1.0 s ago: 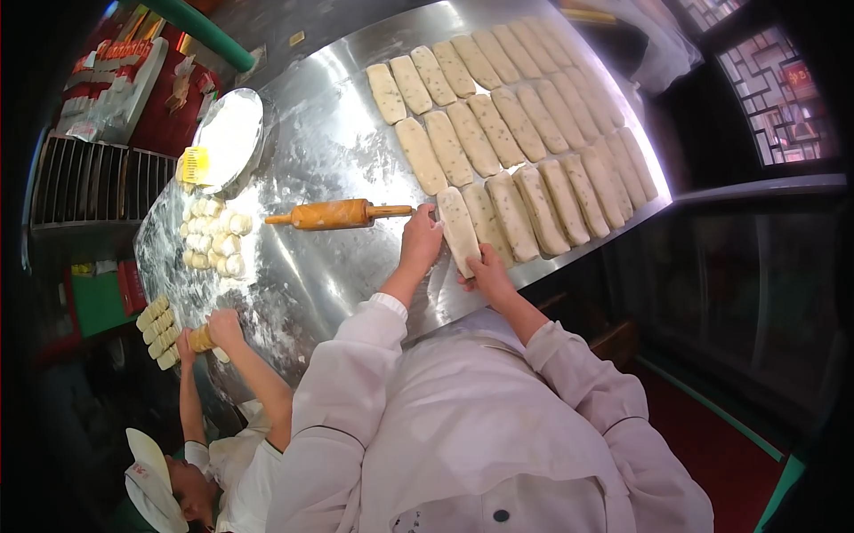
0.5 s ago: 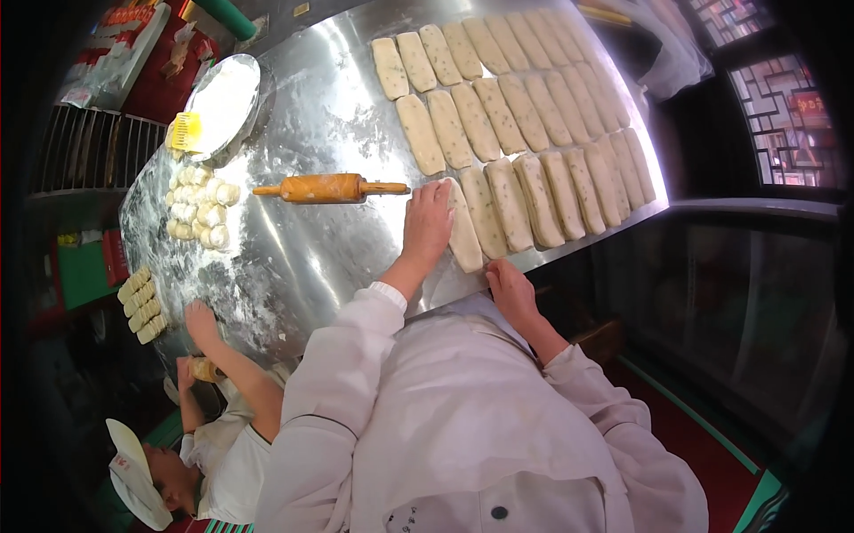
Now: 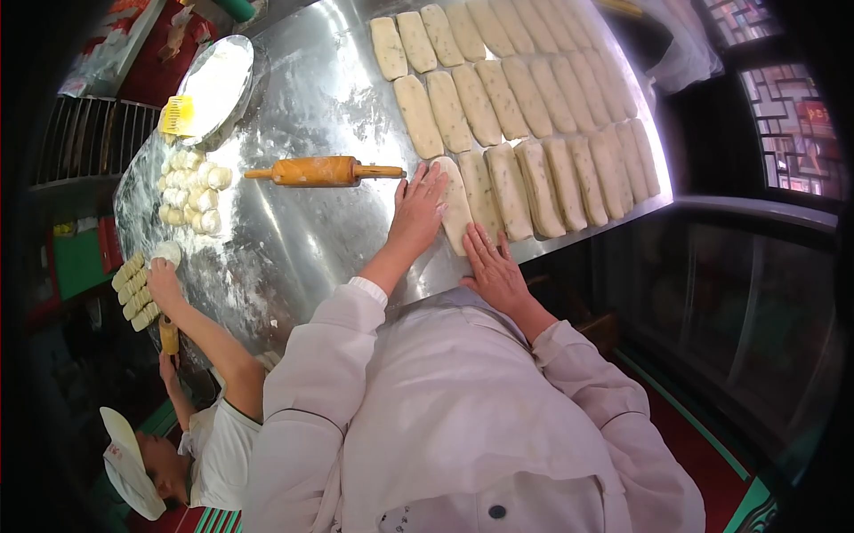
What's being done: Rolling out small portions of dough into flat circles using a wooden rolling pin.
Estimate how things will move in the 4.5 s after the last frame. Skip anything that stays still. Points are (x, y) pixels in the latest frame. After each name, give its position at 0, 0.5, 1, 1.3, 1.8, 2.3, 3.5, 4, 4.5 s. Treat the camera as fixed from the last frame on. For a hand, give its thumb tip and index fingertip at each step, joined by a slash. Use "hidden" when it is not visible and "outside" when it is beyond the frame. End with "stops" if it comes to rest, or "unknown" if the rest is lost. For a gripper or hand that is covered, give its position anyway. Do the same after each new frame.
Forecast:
wooden rolling pin: (316, 172) (316, 172) (316, 172) (316, 172) (316, 172) (316, 172) (316, 172) (335, 166) (360, 167)
left hand: (443, 208)/(445, 176) (397, 255)/(400, 233) (375, 252)/(378, 238) (430, 202)/(424, 191) (418, 179)/(415, 171) (419, 200)/(417, 194) (315, 276)/(329, 265) (283, 230)/(282, 222) (235, 222)/(215, 226)
right hand: (466, 282)/(468, 235) (457, 285)/(457, 237) (451, 207)/(449, 169) (447, 215)/(443, 176) (443, 213)/(437, 169) (442, 229)/(437, 184) (438, 202)/(422, 184) (408, 189)/(415, 178) (423, 215)/(436, 217)

